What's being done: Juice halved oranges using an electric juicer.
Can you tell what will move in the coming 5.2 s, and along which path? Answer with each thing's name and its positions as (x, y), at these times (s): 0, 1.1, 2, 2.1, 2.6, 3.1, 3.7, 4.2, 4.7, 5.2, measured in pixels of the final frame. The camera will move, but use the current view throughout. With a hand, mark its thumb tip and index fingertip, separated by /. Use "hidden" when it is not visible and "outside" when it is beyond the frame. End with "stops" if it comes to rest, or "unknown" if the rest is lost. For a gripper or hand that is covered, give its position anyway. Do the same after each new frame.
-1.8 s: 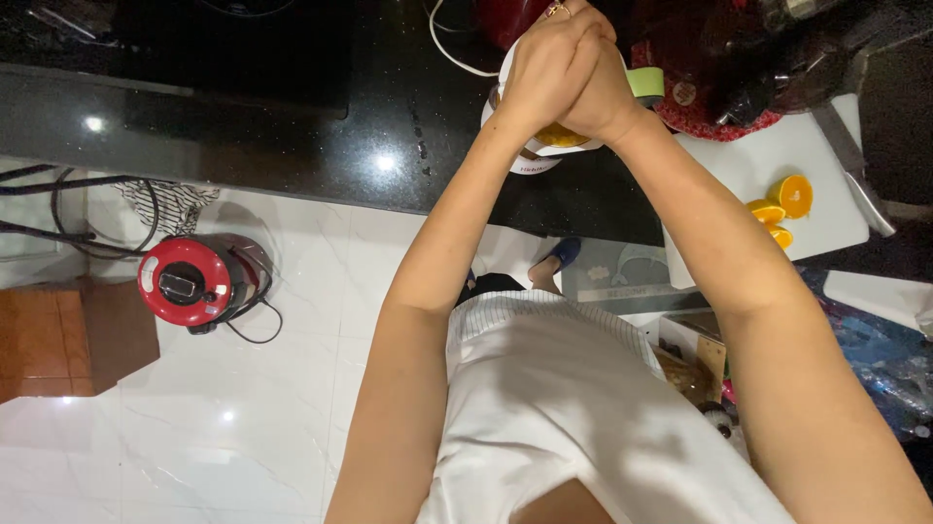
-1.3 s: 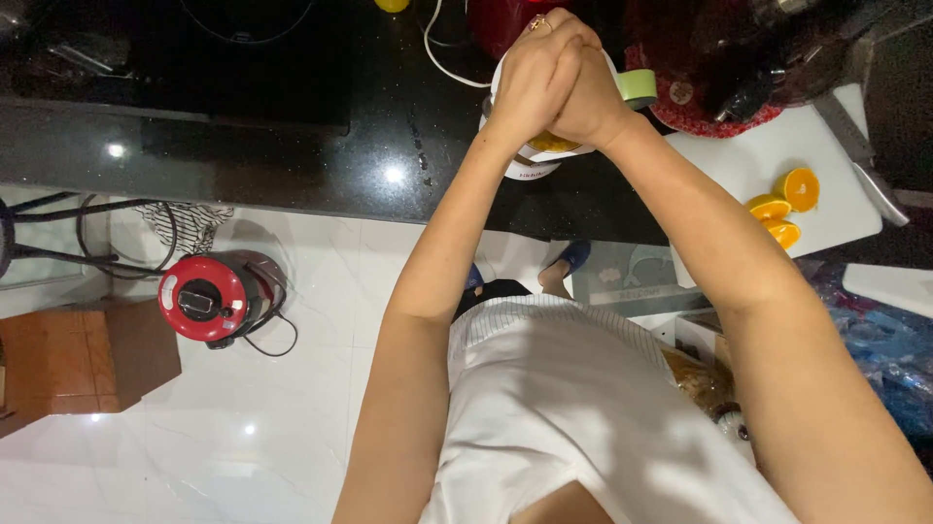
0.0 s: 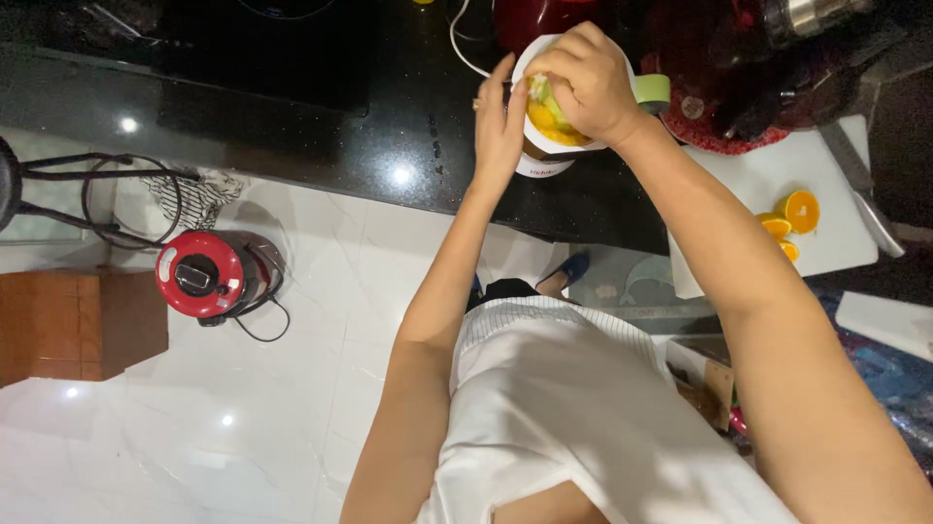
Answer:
right hand: (553, 73)/(535, 73) (538, 102)/(547, 86) (538, 72)/(532, 64) (540, 71)/(532, 66) (549, 71)/(538, 69) (531, 72)/(539, 63) (523, 76)/(530, 67) (537, 71)/(518, 60) stops

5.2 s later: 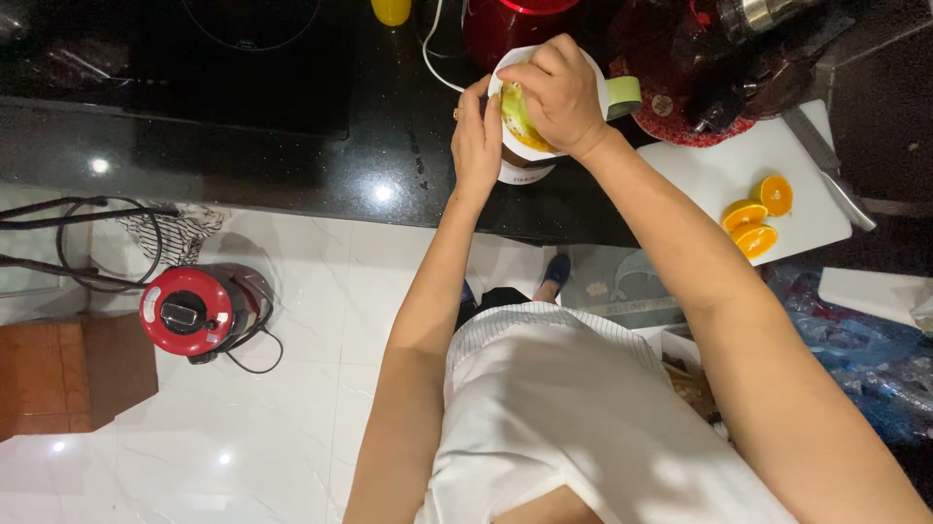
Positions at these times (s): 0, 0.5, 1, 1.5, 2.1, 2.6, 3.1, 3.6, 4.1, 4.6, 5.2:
orange half: (535, 92) (534, 88) (534, 84) (542, 80) (535, 75) (537, 74) (540, 74) (546, 73) (551, 69) stops
right hand: (524, 84)/(505, 77) (520, 79)/(507, 80) (519, 71)/(513, 63) (521, 75)/(521, 68) (516, 85)/(522, 79) (540, 64)/(519, 57) (534, 59)/(525, 46) (546, 56)/(534, 51) (546, 58)/(543, 53) (543, 57)/(549, 48) (548, 61)/(553, 53)

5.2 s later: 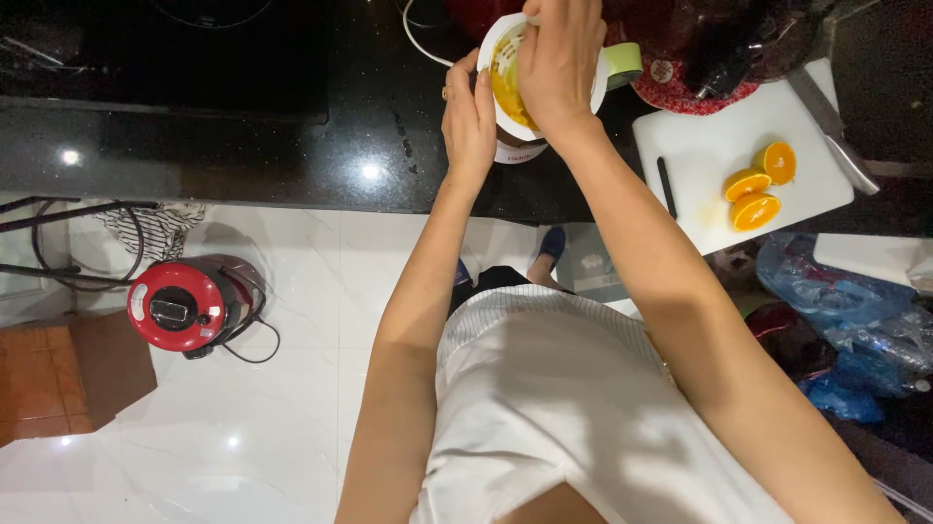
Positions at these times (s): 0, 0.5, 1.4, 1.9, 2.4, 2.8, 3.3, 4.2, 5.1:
orange half: (539, 38) (535, 47) hidden hidden hidden hidden (541, 32) (617, 41) (795, 142)
left hand: (482, 75)/(479, 53) (483, 76)/(479, 53) (484, 75)/(479, 51) (486, 74)/(480, 50) (485, 74)/(478, 48) (486, 75)/(479, 51) (485, 72)/(478, 50) (473, 75)/(467, 54) (461, 97)/(450, 78)
right hand: (531, 24)/(536, 14) (509, 32)/(528, 23) (533, 31)/(513, 7) unknown

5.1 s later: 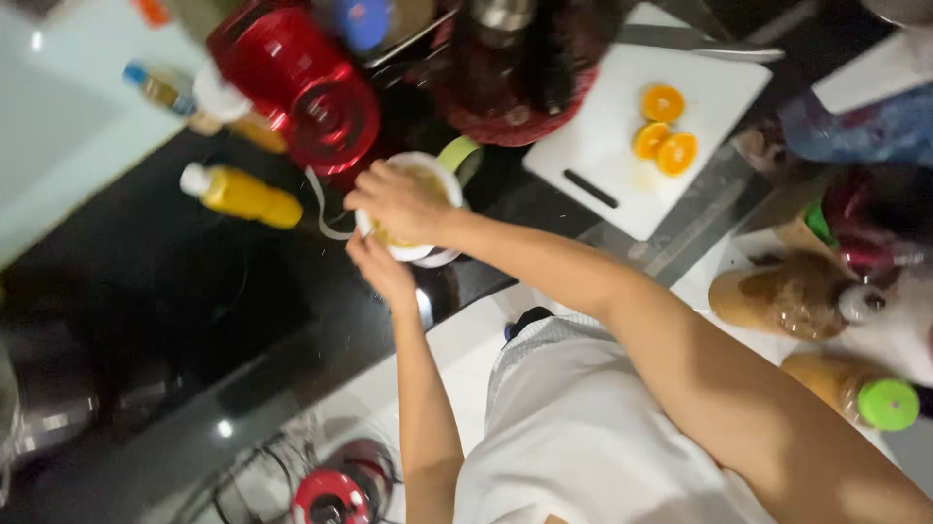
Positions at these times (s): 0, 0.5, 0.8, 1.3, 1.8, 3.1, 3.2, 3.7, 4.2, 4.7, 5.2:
orange half: (625, 111) (730, 91) (863, 182) hidden hidden hidden hidden hidden hidden hidden hidden
orange half: (663, 103) (663, 103) (663, 103) (663, 103) (663, 103) (409, 174) (406, 176) (402, 179) hidden hidden hidden
left hand: (370, 235)/(360, 226) (352, 255)/(349, 247) (349, 242)/(341, 235) (432, 240)/(421, 237) (611, 143)/(579, 103) (378, 178)/(353, 164) (378, 174)/(363, 159) (378, 180)/(365, 162) (431, 128)/(436, 131) (421, 130)/(436, 127) (423, 128)/(436, 122)
right hand: (370, 218)/(354, 207) (751, 59)/(740, 51) (906, 156)/(888, 155) outside unknown

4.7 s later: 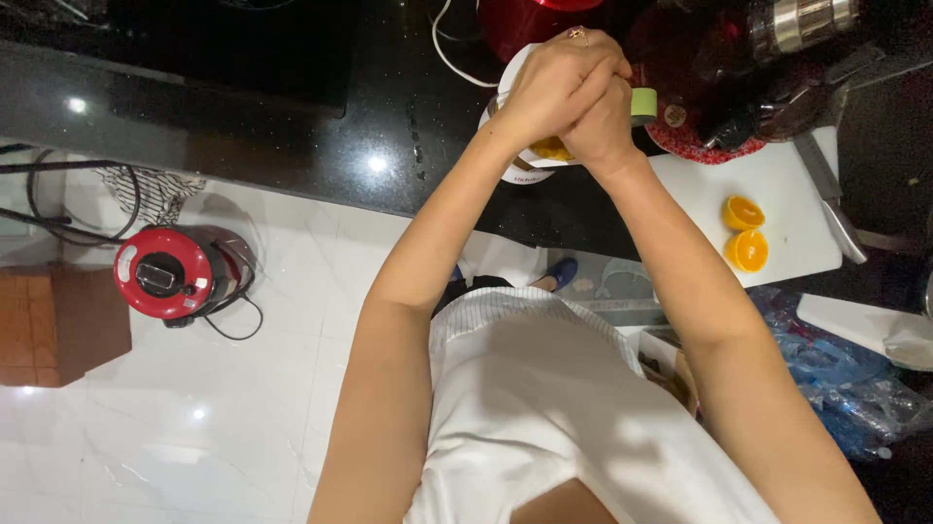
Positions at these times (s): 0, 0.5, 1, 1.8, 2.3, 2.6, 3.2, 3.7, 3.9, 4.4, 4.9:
left hand: (607, 62)/(616, 71) (607, 61)/(618, 66) (606, 65)/(620, 66) (604, 59)/(619, 67) (604, 56)/(619, 64) (608, 57)/(619, 65) (616, 61)/(620, 69) (619, 60)/(623, 71) (623, 64)/(627, 70) (498, 51)/(501, 22) (491, 66)/(503, 37)
right hand: (547, 85)/(558, 69) (547, 87)/(558, 67) (550, 91)/(559, 72) (551, 93)/(561, 76) (549, 90)/(561, 70) (548, 88)/(561, 67) (552, 84)/(562, 57) (552, 83)/(566, 49) (555, 82)/(568, 43) (538, 93)/(555, 49) (532, 89)/(546, 53)

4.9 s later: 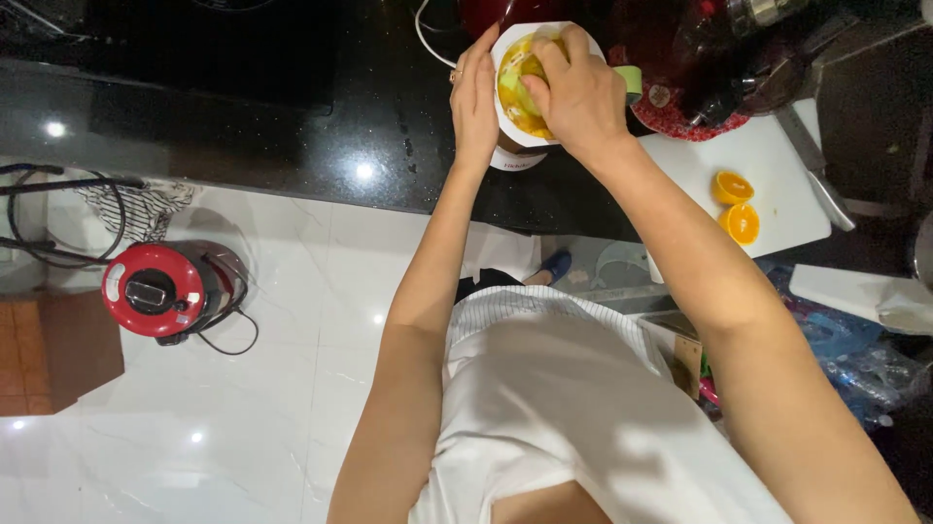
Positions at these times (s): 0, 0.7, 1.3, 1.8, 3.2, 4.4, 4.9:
right hand: (525, 82)/(538, 45) (528, 88)/(539, 52) (533, 71)/(538, 43) (536, 63)/(545, 44) (533, 57)/(549, 36) (525, 58)/(539, 35) (554, 38)/(545, 22)

